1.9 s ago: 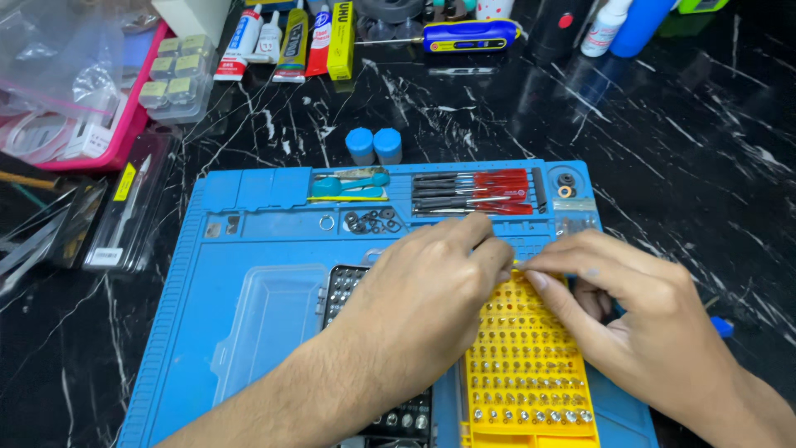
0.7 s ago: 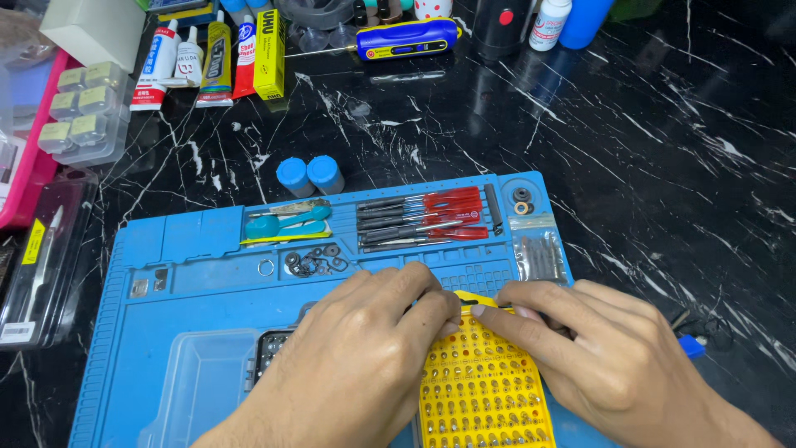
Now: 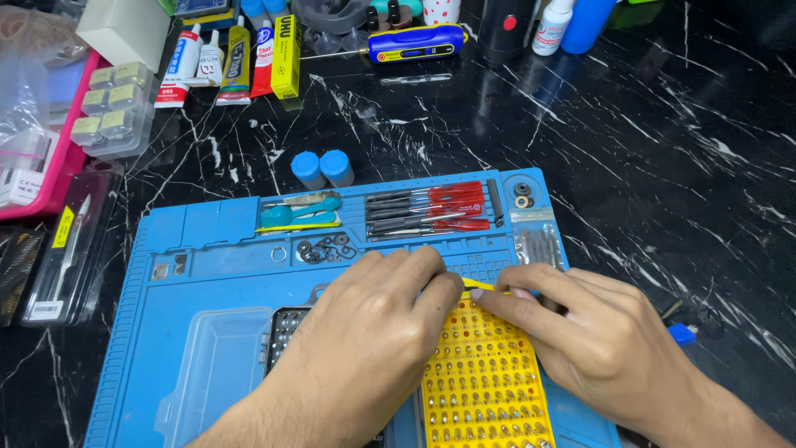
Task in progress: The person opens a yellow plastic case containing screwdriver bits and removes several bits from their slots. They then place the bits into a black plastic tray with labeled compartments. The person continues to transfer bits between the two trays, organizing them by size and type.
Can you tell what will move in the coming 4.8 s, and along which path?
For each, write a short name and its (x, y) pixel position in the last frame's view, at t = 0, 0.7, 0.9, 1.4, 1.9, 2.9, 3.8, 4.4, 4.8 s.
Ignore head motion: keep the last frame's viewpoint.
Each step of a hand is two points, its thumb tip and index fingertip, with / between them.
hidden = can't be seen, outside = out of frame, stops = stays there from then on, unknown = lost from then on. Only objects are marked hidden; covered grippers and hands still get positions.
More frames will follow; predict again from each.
left hand: (435, 315)/(437, 314) (445, 305)/(451, 298) (433, 296)/(445, 292) (426, 305)/(438, 303) (409, 311)/(431, 309) (394, 301)/(389, 308) (415, 312)/(413, 308) (420, 310)/(415, 313) (392, 301)/(404, 315)
right hand: (511, 311)/(483, 299) (512, 311)/(482, 298) (511, 312)/(482, 299) (516, 313)/(484, 297) (516, 311)/(485, 297) (426, 309)/(432, 312) (471, 303)/(472, 297) (500, 296)/(475, 293) (495, 298)/(472, 295)

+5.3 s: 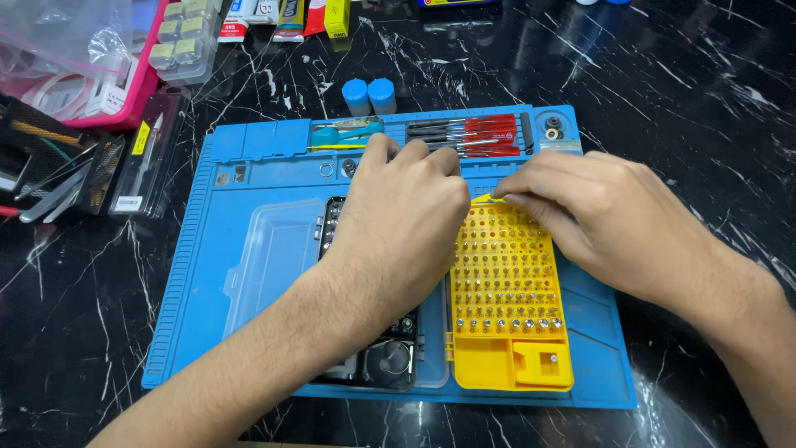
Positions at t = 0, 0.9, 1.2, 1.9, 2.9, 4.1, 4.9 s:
black screwdriver bit case with clear lid: (388, 340) (388, 340) (388, 340) (388, 340) (388, 340) (375, 265) (277, 278)
left hand: (428, 212)/(441, 220) (448, 211)/(444, 225) (449, 210)/(448, 217) (471, 281)/(478, 274) (321, 232)/(322, 177) (347, 367)/(278, 302) (264, 369)/(206, 301)
right hand: (519, 205)/(504, 196) (541, 200)/(531, 188) (545, 200)/(531, 186) (549, 288)/(539, 275) (541, 295)/(523, 250) (403, 192)/(384, 186) (302, 206)/(284, 198)

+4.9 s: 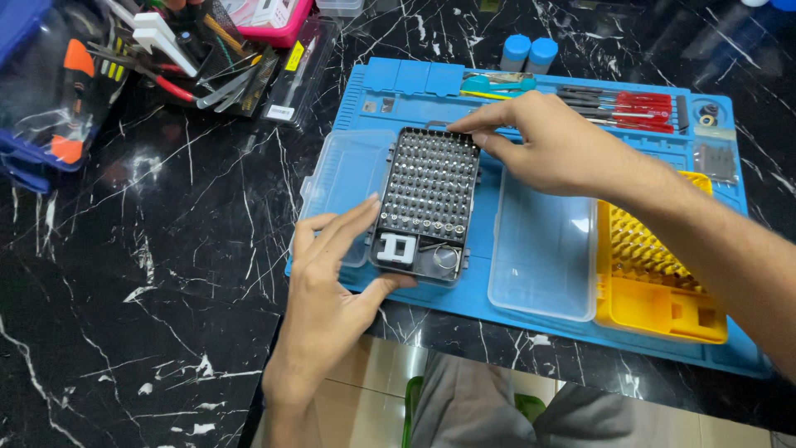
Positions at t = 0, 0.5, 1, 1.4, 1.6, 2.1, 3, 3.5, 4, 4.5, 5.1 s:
small metal screwdriver bit: hidden hidden hidden hidden hidden hidden (751, 184) outside outside outside hidden
left hand: (414, 278)/(381, 204) (571, 248)/(567, 193) (630, 196)/(652, 181) (644, 196)/(645, 197) (639, 185)/(653, 195) (622, 202)/(658, 188) (644, 197)/(670, 185) (701, 188)/(714, 170) outside (762, 179)/(789, 149) (643, 185)/(659, 188)
right hand: (477, 136)/(450, 129) (683, 161)/(659, 144) (724, 216)/(720, 202) (722, 209)/(716, 200) (717, 207)/(711, 203) (725, 205)/(725, 193) (764, 176)/(766, 174) outside outside outside (737, 192)/(734, 188)

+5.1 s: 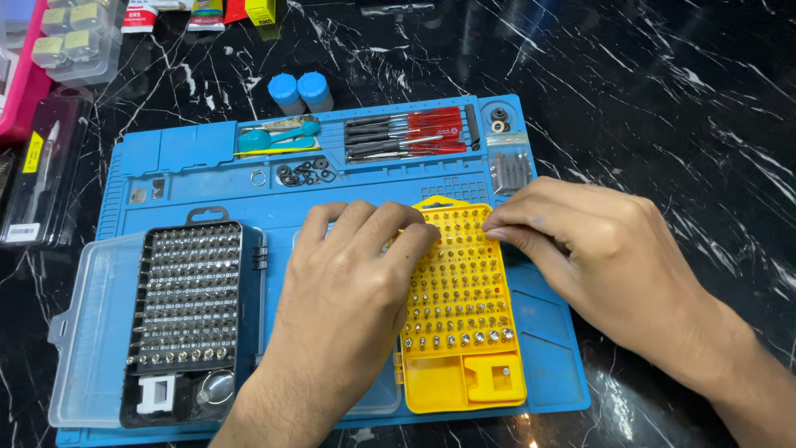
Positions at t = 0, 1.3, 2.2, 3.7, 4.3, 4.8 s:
yellow screwdriver bit case with clear lids: (458, 305) (458, 305) (458, 305) (449, 285) (358, 271) (439, 269)
left hand: (404, 245)/(421, 245) (362, 229)/(364, 211) (317, 210)/(315, 224) (517, 268)/(428, 194) (314, 239)/(331, 196) (379, 323)/(392, 267)
right hand: (498, 230)/(496, 224) (500, 241)/(498, 235) (592, 185)/(585, 176) (517, 248)/(490, 185) (511, 291)/(456, 219) (466, 377)/(494, 194)

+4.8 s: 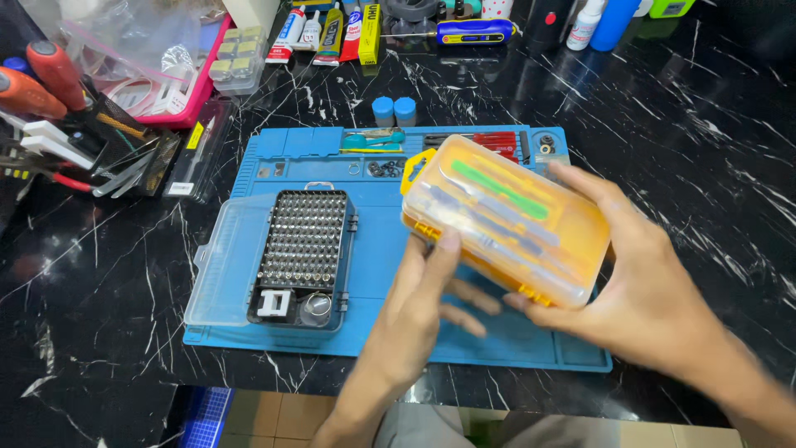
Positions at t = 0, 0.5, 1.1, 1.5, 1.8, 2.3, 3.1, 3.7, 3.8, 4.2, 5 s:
yellow screwdriver bit case with clear lids: (504, 221) (478, 255) (481, 259) (470, 255) (470, 257) (468, 259) (469, 260) (469, 260) (469, 262) (473, 257) (484, 238)
left hand: (464, 241)/(464, 226) (434, 213)/(470, 235) (498, 275)/(448, 224) (516, 277)/(499, 239) (525, 282)/(516, 234) (519, 279)/(520, 230) (373, 205)/(378, 166) (412, 209)/(382, 164) (416, 209)/(387, 163) (411, 210)/(392, 153) (532, 260)/(527, 224)
right hand: (515, 308)/(548, 171) (486, 355)/(517, 268) (525, 317)/(518, 260) (530, 275)/(505, 191) (511, 262)/(476, 181) (509, 257)/(479, 183) (511, 282)/(489, 179) (514, 281)/(490, 185) (513, 283)/(490, 188) (519, 282)/(502, 183) (526, 263)/(520, 200)

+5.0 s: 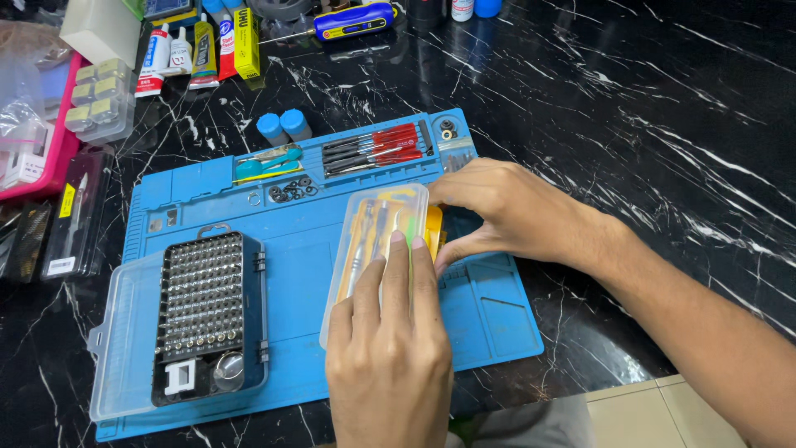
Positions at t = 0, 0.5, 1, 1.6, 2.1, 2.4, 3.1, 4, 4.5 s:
yellow screwdriver bit case with clear lids: (383, 261) (385, 264) (392, 264) (389, 263) (378, 281) (375, 263) (394, 264) (413, 248) (402, 265)
left hand: (427, 281)/(417, 242) (424, 289)/(420, 247) (442, 301)/(378, 241) (421, 289)/(368, 232) (245, 255)/(236, 223) (364, 274)/(369, 242) (472, 293)/(359, 221) (354, 233)/(398, 240) (350, 256)/(363, 313)
right hand: (438, 273)/(419, 207) (442, 273)/(435, 220) (443, 261)/(447, 224) (441, 263)/(445, 219) (424, 258)/(409, 228) (434, 193)/(419, 185) (413, 223)/(402, 202) (449, 359)/(417, 139) (436, 358)/(399, 158)

